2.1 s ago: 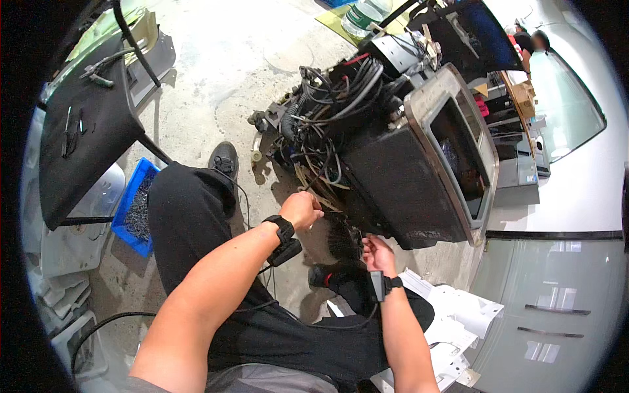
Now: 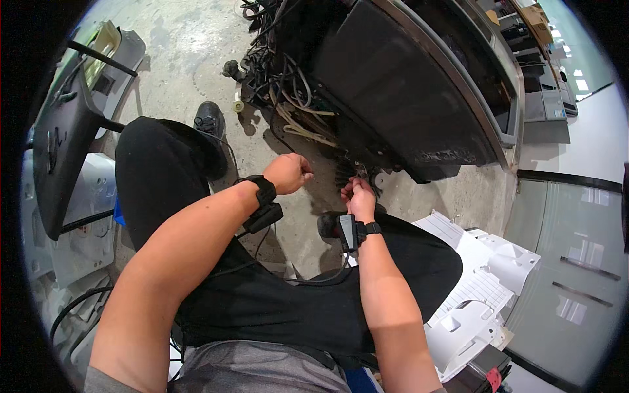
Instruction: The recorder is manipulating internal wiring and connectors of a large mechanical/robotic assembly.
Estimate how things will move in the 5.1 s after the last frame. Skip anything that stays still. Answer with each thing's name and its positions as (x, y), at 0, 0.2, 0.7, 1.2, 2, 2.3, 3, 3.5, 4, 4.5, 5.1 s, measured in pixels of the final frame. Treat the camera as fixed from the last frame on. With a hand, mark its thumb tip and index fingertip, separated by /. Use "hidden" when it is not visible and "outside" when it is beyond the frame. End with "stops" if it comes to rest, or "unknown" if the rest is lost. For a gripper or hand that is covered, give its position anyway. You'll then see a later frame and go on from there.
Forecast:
left hand: (309, 175)/(305, 173) (309, 176)/(305, 173) (348, 174)/(345, 171) (360, 175)/(349, 172) (360, 175)/(348, 172) (360, 179)/(349, 173) (355, 184)/(345, 178) (351, 182)/(345, 177) (353, 186)/(347, 174) (349, 183)/(346, 176) (356, 185)/(347, 175)
right hand: (355, 178)/(349, 179) (356, 177)/(350, 179) (352, 182)/(346, 180) (353, 190)/(344, 186) (341, 196)/(337, 194) (352, 195)/(343, 192) (353, 195)/(341, 192) (347, 195)/(339, 193) (356, 196)/(346, 194) (352, 197)/(344, 193) (348, 197)/(346, 193)

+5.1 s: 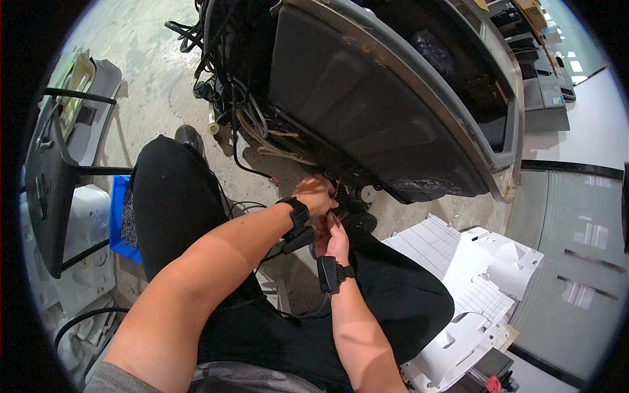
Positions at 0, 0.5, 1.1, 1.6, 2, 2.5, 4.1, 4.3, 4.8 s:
left hand: (337, 203)/(328, 193) (332, 203)/(326, 193) (337, 206)/(325, 190) (327, 201)/(325, 194) (319, 199)/(321, 191) (305, 204)/(310, 195) (272, 217)/(268, 219) (275, 201)/(270, 204) (253, 186)/(259, 182)
right hand: (330, 216)/(328, 212) (334, 219)/(324, 214) (324, 217)/(318, 214) (342, 211)/(336, 207) (344, 187)/(339, 184) (338, 191)/(334, 192) (319, 204)/(323, 204) (322, 203)/(324, 197) (224, 137)/(228, 131)

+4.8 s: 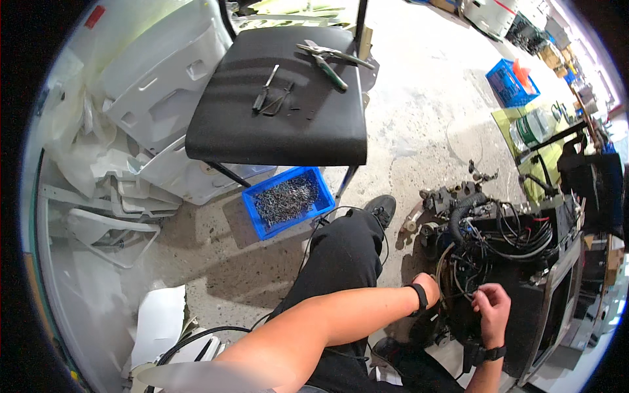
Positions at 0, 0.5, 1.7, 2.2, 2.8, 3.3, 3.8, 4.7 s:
thin metal hex key: hidden hidden (420, 330) (423, 330) (429, 325) stops
left hand: (425, 301)/(425, 299) (424, 297)/(424, 296) (427, 330)/(422, 324) (427, 332)/(423, 324) (429, 332)/(425, 323) (429, 330)/(425, 322) (429, 330)/(427, 323) (422, 327)/(421, 320)
right hand: (477, 293)/(478, 291) (459, 233)/(454, 220) (417, 336)/(414, 334) (415, 337)/(413, 334) (413, 335)/(413, 328) (413, 332)/(411, 328) (414, 331)/(412, 328) (419, 335)/(417, 329)

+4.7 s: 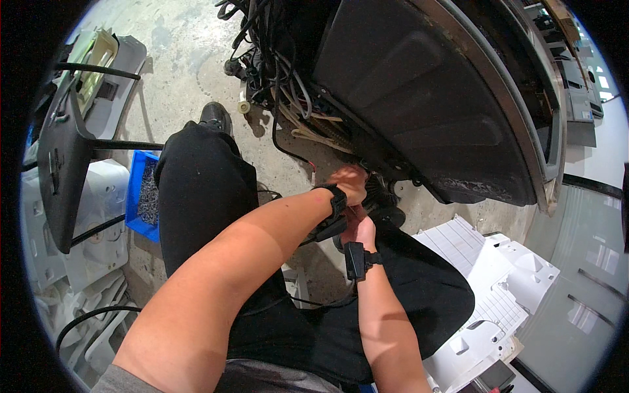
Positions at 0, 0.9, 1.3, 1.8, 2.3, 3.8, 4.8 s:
left hand: (361, 192)/(357, 184) (360, 192)/(359, 186) (367, 191)/(364, 181) (371, 198)/(363, 184) (373, 197)/(364, 186) (359, 190)/(355, 186) (358, 194)/(355, 188)

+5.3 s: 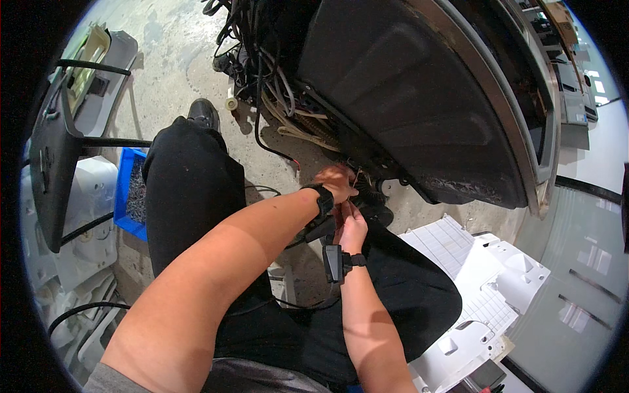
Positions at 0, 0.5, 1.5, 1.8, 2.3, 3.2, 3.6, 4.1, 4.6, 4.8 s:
thin metal hex key: (354, 182) (353, 181) hidden hidden hidden (314, 198) (337, 197) (328, 147) (310, 135) (306, 135)
left hand: (357, 192)/(348, 180) (349, 191)/(340, 181) (322, 202)/(325, 197) (328, 204)/(331, 197) (318, 190)/(321, 178) (318, 181)/(315, 178) (314, 120)/(309, 116) (332, 137)/(338, 139) (315, 117)/(318, 121) (314, 113)/(318, 118)
right hand: (346, 205)/(344, 200) (349, 207)/(344, 201) (356, 187)/(345, 188) (374, 168)/(365, 167) (43, 182)/(48, 170) (315, 206)/(308, 208) (346, 213)/(337, 220) (329, 176)/(317, 180) (309, 144)/(295, 145) (308, 139)/(295, 140)

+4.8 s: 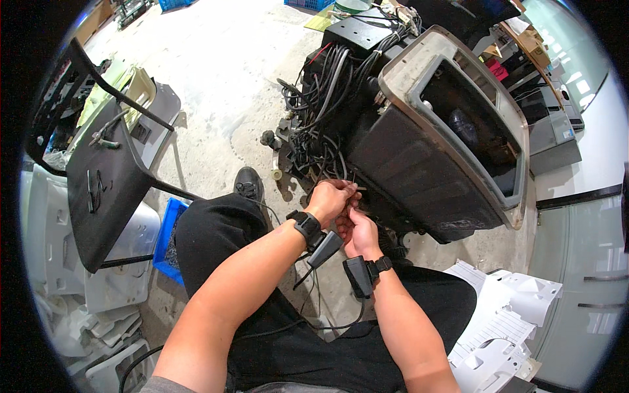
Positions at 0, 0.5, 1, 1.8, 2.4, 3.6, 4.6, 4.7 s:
thin metal hex key: (350, 201) (340, 204) (358, 199) (385, 252) (387, 253) (376, 247) hidden hidden
left hand: (356, 185)/(357, 189) (346, 186)/(342, 195) (354, 200)/(349, 197) (363, 196)/(362, 189) (340, 172)/(347, 173) (322, 186)/(310, 172) (337, 193)/(328, 190) (337, 192)/(328, 190)
right hand: (352, 205)/(342, 205) (339, 202)/(332, 208) (351, 211)/(346, 214) (385, 257)/(379, 257) (382, 265)/(376, 266) (376, 252)/(372, 253) (367, 260)/(364, 261) (367, 260)/(364, 261)

